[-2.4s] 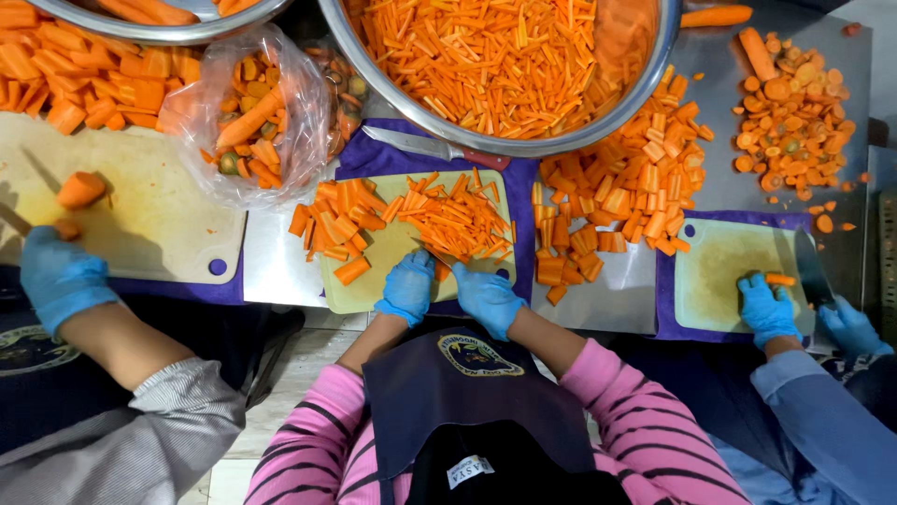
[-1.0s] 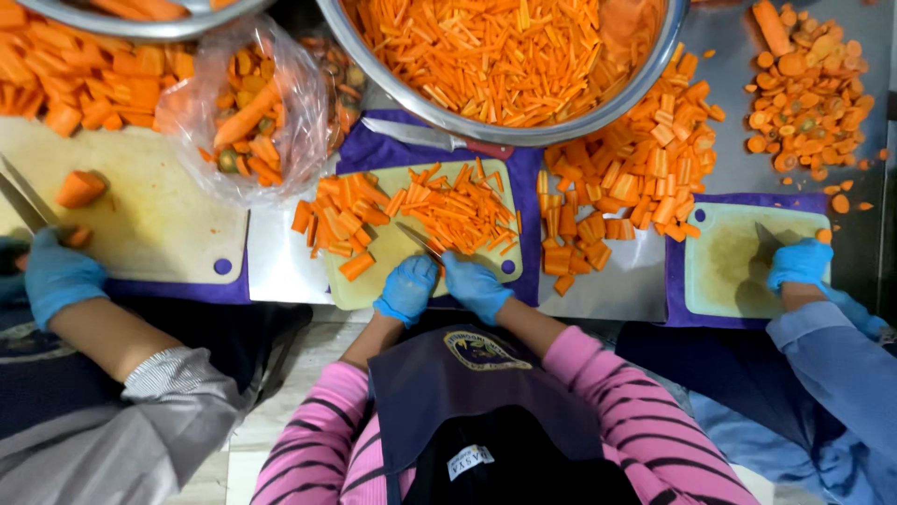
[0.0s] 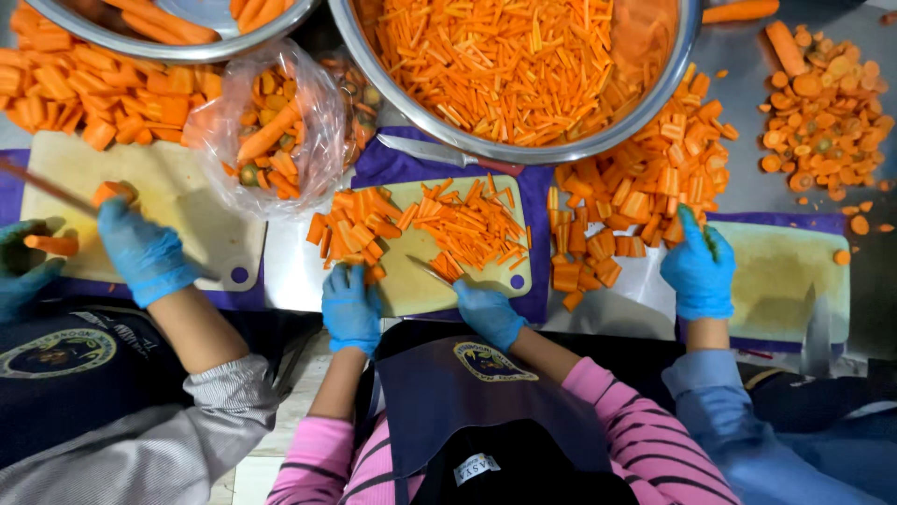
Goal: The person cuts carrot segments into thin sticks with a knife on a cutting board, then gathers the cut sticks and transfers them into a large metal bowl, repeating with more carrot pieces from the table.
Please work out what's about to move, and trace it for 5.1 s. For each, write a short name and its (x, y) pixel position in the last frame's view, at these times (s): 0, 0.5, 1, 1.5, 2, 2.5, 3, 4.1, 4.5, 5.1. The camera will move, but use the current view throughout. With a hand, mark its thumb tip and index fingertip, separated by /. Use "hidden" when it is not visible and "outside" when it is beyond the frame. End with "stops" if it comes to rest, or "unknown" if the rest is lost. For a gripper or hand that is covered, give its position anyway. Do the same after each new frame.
small paring knife: (437, 275) (459, 266) (446, 270) (440, 263) (440, 262) (432, 264) (433, 273) (445, 259) (442, 272) (426, 259)
carrot segment: (371, 275) (434, 274) (444, 278) (442, 278) (443, 277) (442, 269) hidden hidden hidden hidden
left hand: (372, 288)/(367, 270) (426, 294)/(430, 280) (435, 284)/(438, 273) (436, 285)/(437, 278) (433, 291)/(439, 277) (435, 290)/(440, 277) (435, 291)/(439, 280) (428, 280)/(419, 267) (421, 280)/(423, 274) (421, 281)/(425, 270)

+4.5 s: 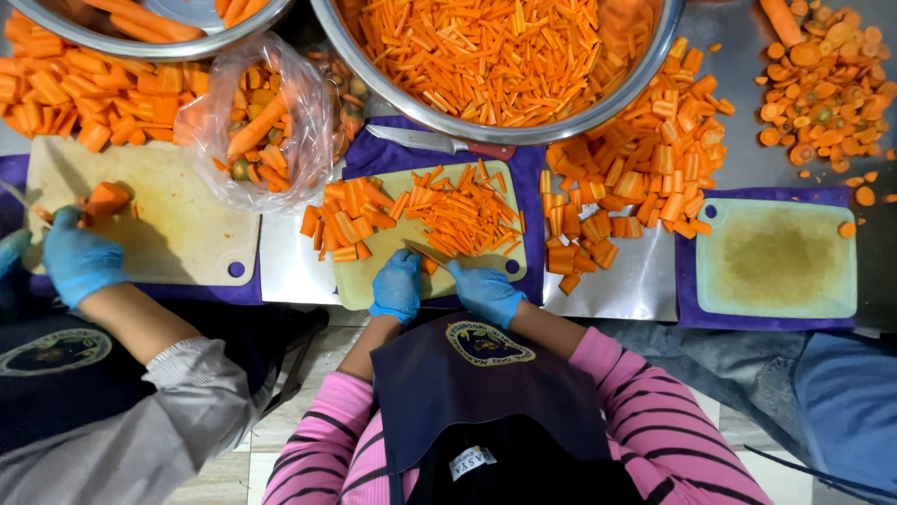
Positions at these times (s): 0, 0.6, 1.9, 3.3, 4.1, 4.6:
small paring knife: (436, 258) (420, 246) (421, 258) (444, 250) (420, 251) (422, 259)
right hand: (459, 281)/(452, 270) (445, 274)/(442, 264) (440, 284)/(438, 274) (462, 268)/(464, 262) (444, 274)/(440, 263) (445, 271)/(438, 256)

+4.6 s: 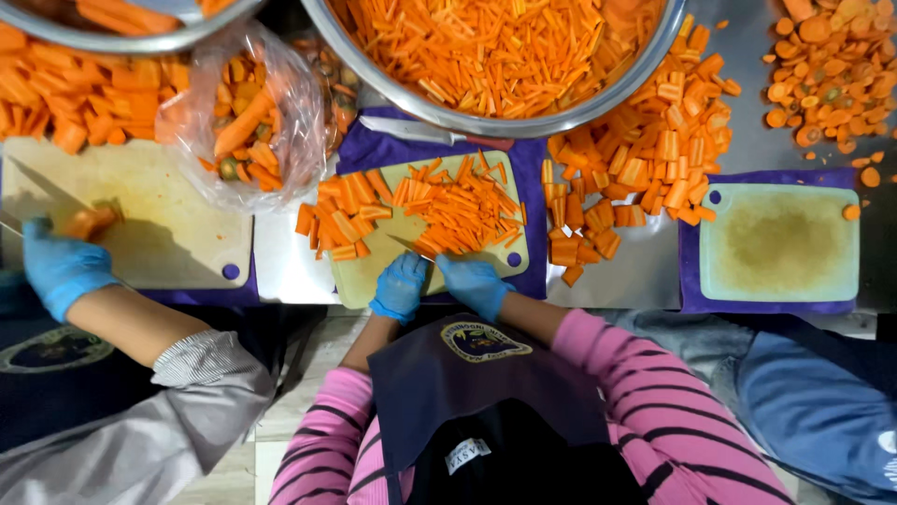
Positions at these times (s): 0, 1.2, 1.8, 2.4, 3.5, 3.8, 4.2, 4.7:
small paring knife: (423, 254) (434, 283) (436, 257) (421, 250) (436, 259) (436, 245) (431, 254) (427, 257)
carrot segment: (426, 251) (406, 283) (436, 266) (431, 253) hidden hidden hidden hidden
left hand: (422, 271)/(426, 258) (399, 294)/(397, 284) (423, 275)/(428, 261) (427, 274)/(429, 260) (354, 231)/(354, 206) (412, 259)/(414, 251) (426, 283)/(425, 268) (422, 282)/(429, 266)
right hand: (447, 265)/(439, 251) (457, 290)/(458, 285) (465, 283)/(459, 270) (449, 275)/(445, 265) (456, 280)/(452, 273) (456, 262)/(458, 258) (459, 279)/(456, 272) (446, 279)/(437, 262)

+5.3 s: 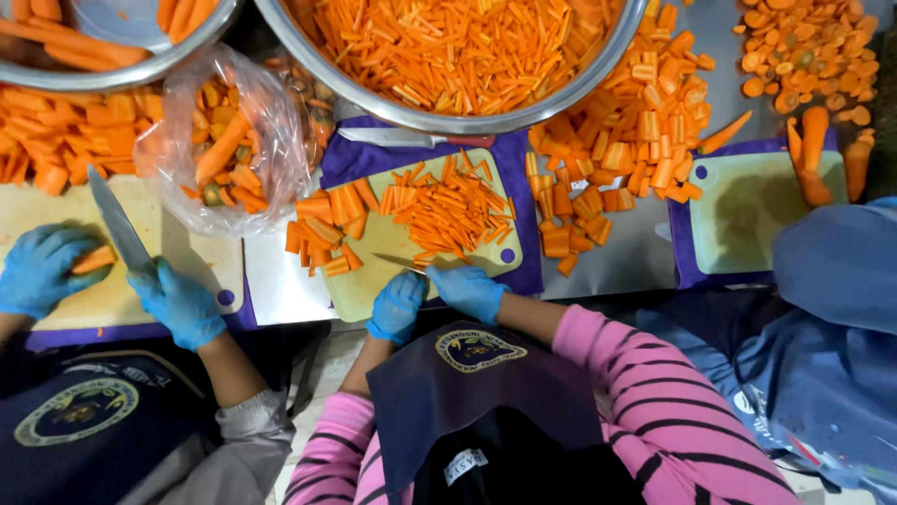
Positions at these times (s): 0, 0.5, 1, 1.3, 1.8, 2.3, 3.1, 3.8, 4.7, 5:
small paring knife: (412, 265) (415, 269) (421, 270) (426, 247) (424, 247) (429, 258) (420, 257) (407, 262) (429, 272) (429, 254)
carrot segment: hidden hidden hidden hidden (367, 266) (414, 259) (420, 260) (418, 258) hidden hidden
left hand: (421, 291)/(426, 276) (421, 292)/(423, 274) (350, 284)/(342, 260) (336, 274)/(335, 247) (371, 266)/(355, 248) (410, 279)/(416, 260) (417, 271)/(413, 267) (414, 285)/(419, 269) (376, 247)/(381, 230) (367, 260)/(358, 239)
right hand: (441, 283)/(434, 276) (444, 285)/(432, 272) (445, 277)/(445, 273) (451, 260)/(454, 256) (447, 265)/(448, 261) (459, 277)/(457, 269) (441, 278)/(435, 267) (434, 277)/(426, 265) (455, 288)/(452, 280) (441, 265)/(443, 267)

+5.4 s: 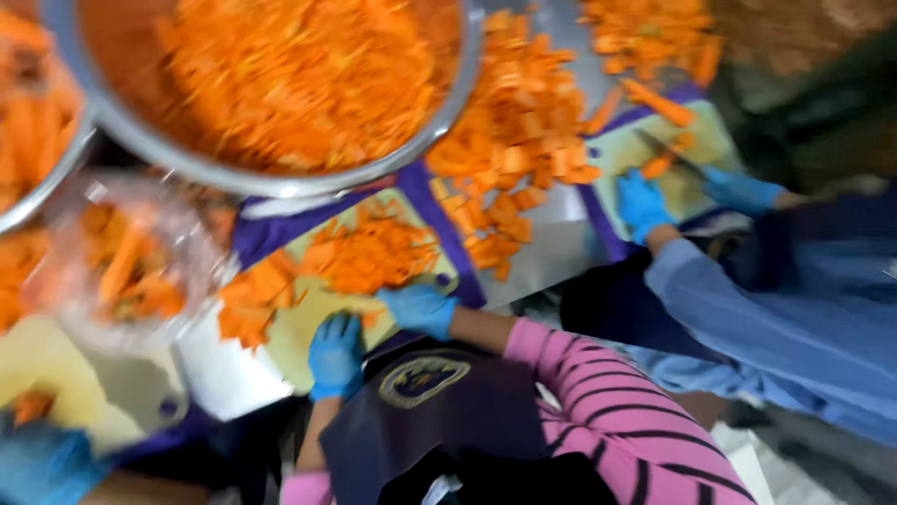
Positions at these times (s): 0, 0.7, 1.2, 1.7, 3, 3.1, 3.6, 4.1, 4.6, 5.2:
small paring knife: (364, 295) (350, 301) (356, 307) (365, 291) (366, 308) (355, 310) (352, 310) (360, 318) (363, 322) (359, 309)
carrot segment: hidden hidden hidden hidden (368, 309) (361, 311) (351, 314) (354, 313) (355, 313) (352, 300)
left hand: (355, 339)/(356, 316) (360, 324)/(358, 313) (357, 325)/(354, 310) (295, 323)/(292, 305) (370, 335)/(365, 315) (374, 335)/(370, 321) (375, 336)/(371, 323) (374, 343)/(371, 327) (372, 345)/(370, 327) (277, 340)/(253, 330)
right hand: (384, 303)/(385, 298) (386, 307)/(364, 303) (390, 309)/(375, 300) (390, 298)/(393, 290) (393, 319)/(384, 311) (388, 316)/(379, 311) (384, 322)/(373, 309) (389, 330)/(379, 323) (392, 332)/(385, 327) (389, 317)/(382, 306)

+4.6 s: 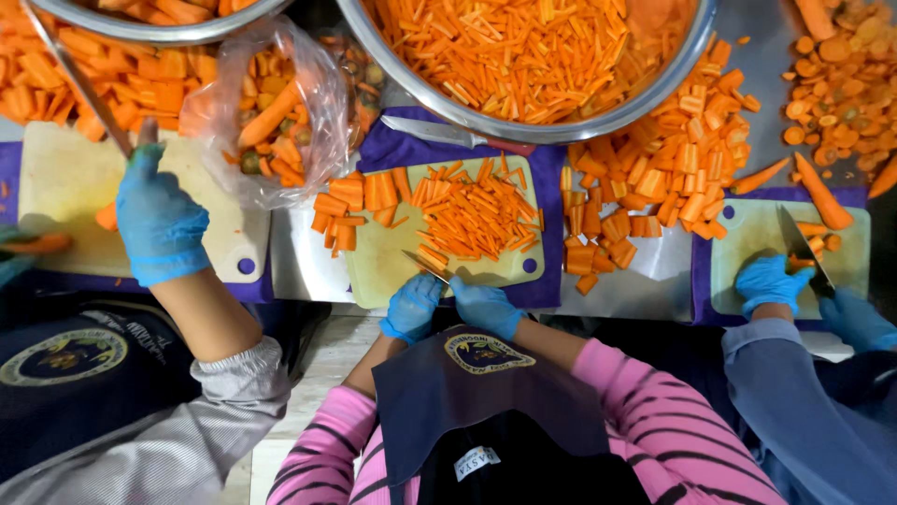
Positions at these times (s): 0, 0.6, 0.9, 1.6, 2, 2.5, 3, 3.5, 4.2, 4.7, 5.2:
small paring knife: (436, 272) (439, 259) (453, 250) (432, 257) (429, 270) (421, 270) (432, 282) (443, 256) (446, 251) (434, 257) (434, 258)
carrot segment: hidden (351, 235) (434, 273) (434, 267) (433, 268) (435, 267) (438, 255) hidden hidden hidden hidden
carrot segment: hidden hidden hidden hidden hidden hidden hidden (417, 250) (431, 266) (437, 252) (435, 268)
left hand: (434, 297)/(440, 280) (356, 252)/(339, 233) (424, 282)/(429, 267) (430, 282)/(434, 273) (426, 291)/(432, 275) (426, 289)/(430, 276) (388, 222)/(379, 182) (438, 264)/(420, 229) (429, 296)/(431, 268) (424, 283)/(432, 259) (433, 282)/(434, 267)
right hand: (457, 294)/(453, 287) (463, 280)/(461, 266) (477, 274)/(475, 268) (457, 278)/(456, 274) (454, 289)/(446, 277) (453, 293)/(446, 283) (454, 299)/(460, 308) (457, 285)/(450, 271) (464, 276)/(460, 268) (456, 274)/(451, 267) (458, 277)/(453, 273)

